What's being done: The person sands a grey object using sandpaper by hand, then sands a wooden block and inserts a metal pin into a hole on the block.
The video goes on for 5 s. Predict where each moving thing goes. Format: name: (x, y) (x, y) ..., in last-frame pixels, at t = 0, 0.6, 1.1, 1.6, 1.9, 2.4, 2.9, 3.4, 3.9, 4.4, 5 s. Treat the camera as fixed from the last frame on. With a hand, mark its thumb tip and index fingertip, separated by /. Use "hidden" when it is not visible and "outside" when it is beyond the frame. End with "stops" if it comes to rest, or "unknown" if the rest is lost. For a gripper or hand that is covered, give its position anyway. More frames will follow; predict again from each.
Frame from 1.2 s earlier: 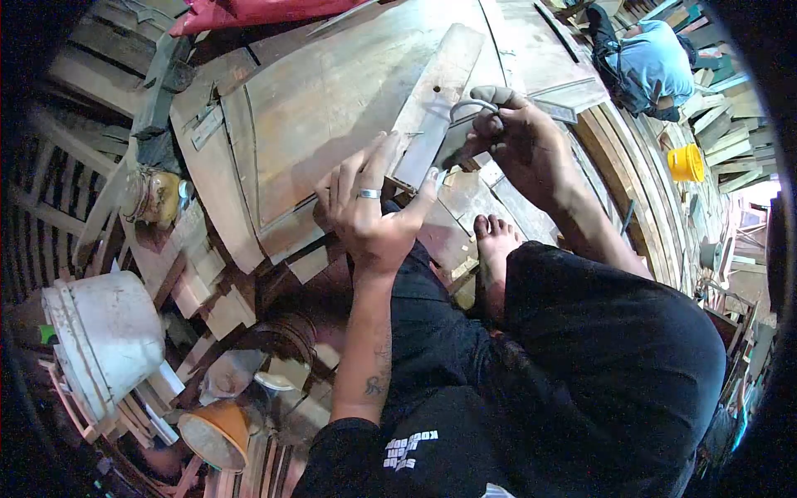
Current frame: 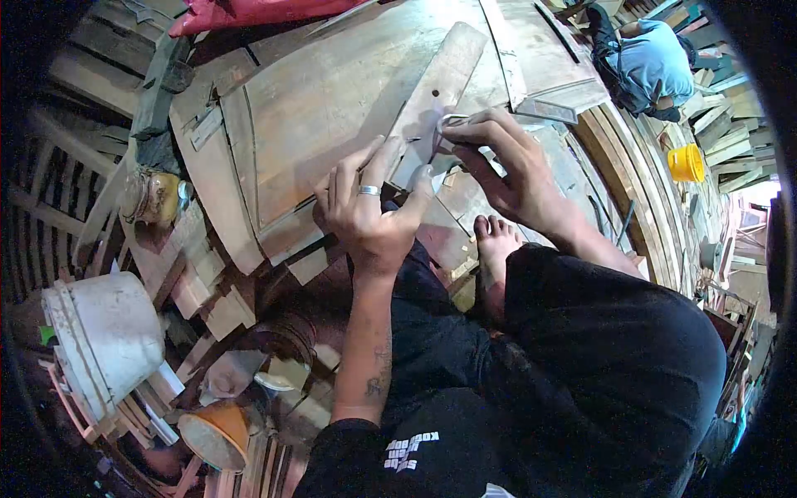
folded grey sandpaper: (448, 131) (448, 120) (437, 133) (427, 161) (427, 163) (444, 126) (448, 123) (432, 153) (425, 166) (433, 139) (426, 161)
right hand: (458, 157)/(451, 135) (457, 146)/(451, 91) (454, 169)/(432, 135) (446, 200)/(422, 172) (447, 200)/(425, 173) (456, 163)/(443, 140) (455, 158)/(444, 128) (452, 191)/(432, 162) (437, 206)/(420, 180) (448, 174)/(440, 154) (441, 199)/(429, 178)

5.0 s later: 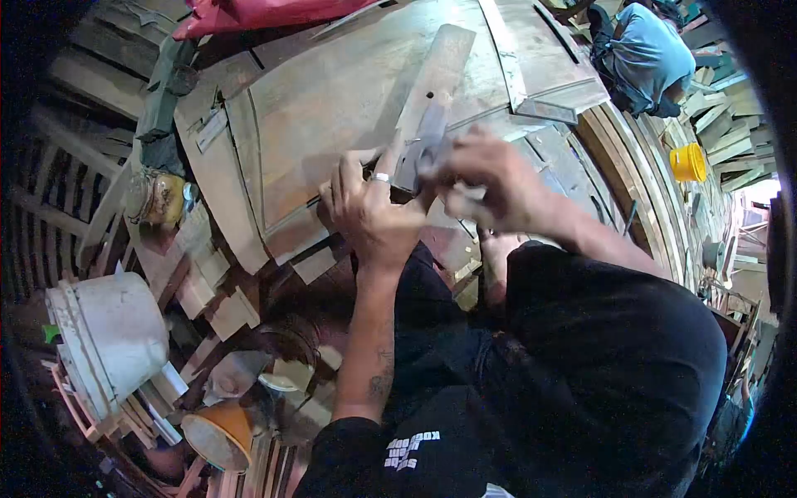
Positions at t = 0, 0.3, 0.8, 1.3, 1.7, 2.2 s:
folded grey sandpaper: (428, 162) (429, 159) (441, 133) (454, 123) (431, 153) (448, 110)
right hand: (444, 198)/(431, 178) (442, 198)/(428, 174) (453, 172)/(441, 146) (461, 151)/(446, 126) (446, 190)/(430, 164) (458, 135)/(444, 116)

